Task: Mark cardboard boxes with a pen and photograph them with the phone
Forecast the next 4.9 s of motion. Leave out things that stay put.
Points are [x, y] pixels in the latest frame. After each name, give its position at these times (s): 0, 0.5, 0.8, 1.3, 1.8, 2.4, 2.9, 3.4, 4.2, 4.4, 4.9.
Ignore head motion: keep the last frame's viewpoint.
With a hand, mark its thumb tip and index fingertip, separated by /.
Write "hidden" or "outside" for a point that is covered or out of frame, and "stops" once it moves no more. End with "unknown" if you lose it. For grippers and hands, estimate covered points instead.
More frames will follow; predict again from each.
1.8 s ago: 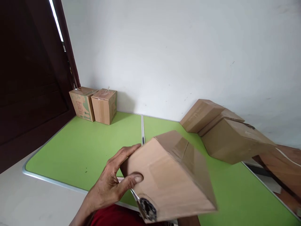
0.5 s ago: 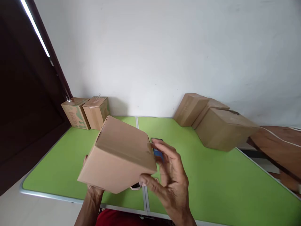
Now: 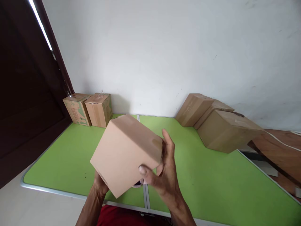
plain cardboard box with a corner hole: [127, 154] [124, 155] [116, 140] [123, 150] [127, 151] [128, 153] [134, 165] [133, 167] [138, 164] [138, 162] [126, 153]
right hand: [140, 165]/[163, 131] [145, 139]/[152, 118] [149, 138]/[152, 110] [133, 165]/[140, 123] [139, 171]/[139, 129] [130, 138]/[136, 134] [134, 144]/[142, 143] [130, 147]/[139, 146] [135, 142]/[143, 142] [131, 139]/[139, 139] [159, 143]/[159, 144]

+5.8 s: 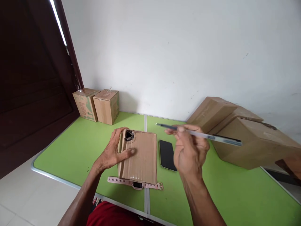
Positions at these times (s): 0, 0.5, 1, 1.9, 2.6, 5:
plain cardboard box with a corner hole: [138, 156] [136, 156] [139, 156] [134, 154] [133, 155] [156, 144]
black and clear pen: [200, 134] [162, 148] [164, 147] [216, 140] [148, 151] hidden
black smartphone: [167, 155] [167, 155] [167, 155] [167, 155] [168, 147] [143, 161]
right hand: [174, 128]/[173, 130] [144, 141]/[140, 141] [145, 142]/[142, 143] [195, 131]/[180, 133] [154, 149]/[160, 148] [159, 152]/[130, 154]

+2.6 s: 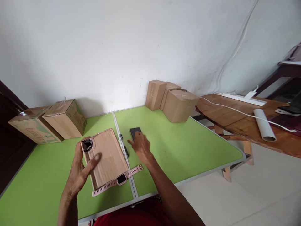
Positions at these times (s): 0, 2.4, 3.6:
plain cardboard box with a corner hole: [105, 159] [120, 139] [114, 154]
black smartphone: [136, 134] [103, 164] [139, 145]
left hand: [99, 151]/[93, 140] [104, 158]/[99, 139] [107, 149]/[98, 137]
right hand: [128, 141]/[133, 138] [118, 147]/[94, 163] [140, 141]/[141, 145]

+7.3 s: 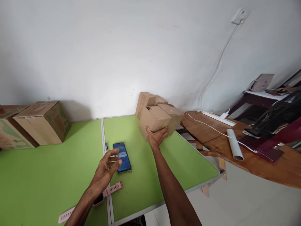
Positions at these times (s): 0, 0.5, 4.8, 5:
plain cardboard box with a corner hole: [154, 122] [132, 120] [142, 122] [142, 122]
coconut-print cardboard box: [44, 123] [44, 123] [23, 186] [28, 186]
left hand: [122, 158]/[120, 152] [77, 154]/[77, 150] outside/[22, 174] outside/[21, 171]
right hand: [146, 125]/[164, 126] [138, 124]/[148, 120] [41, 181]/[78, 129] [36, 211]/[78, 135]

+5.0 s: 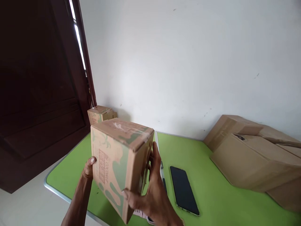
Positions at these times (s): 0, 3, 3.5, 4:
coconut-print cardboard box: [122, 165] [148, 179] [143, 172] [146, 169]
left hand: [94, 158]/[108, 150] [135, 146]/[130, 133] unknown
right hand: [124, 187]/[154, 143] [142, 140]/[155, 142] [141, 143]/[152, 142] [144, 142]/[155, 144]

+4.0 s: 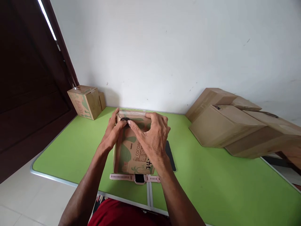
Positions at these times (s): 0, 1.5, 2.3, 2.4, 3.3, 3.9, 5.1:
coconut-print cardboard box: [134, 144] [146, 144] [132, 139] stops
black and clear pen: hidden hidden hidden hidden [160, 123] [200, 134] [149, 127]
left hand: [124, 119]/[120, 109] [142, 132]/[130, 105] unknown
right hand: [132, 119]/[143, 119] [148, 118]/[155, 115] [143, 136]/[143, 133] [149, 128]/[150, 127] [160, 126]/[160, 103] [208, 114]/[185, 115] [138, 123]/[136, 124]

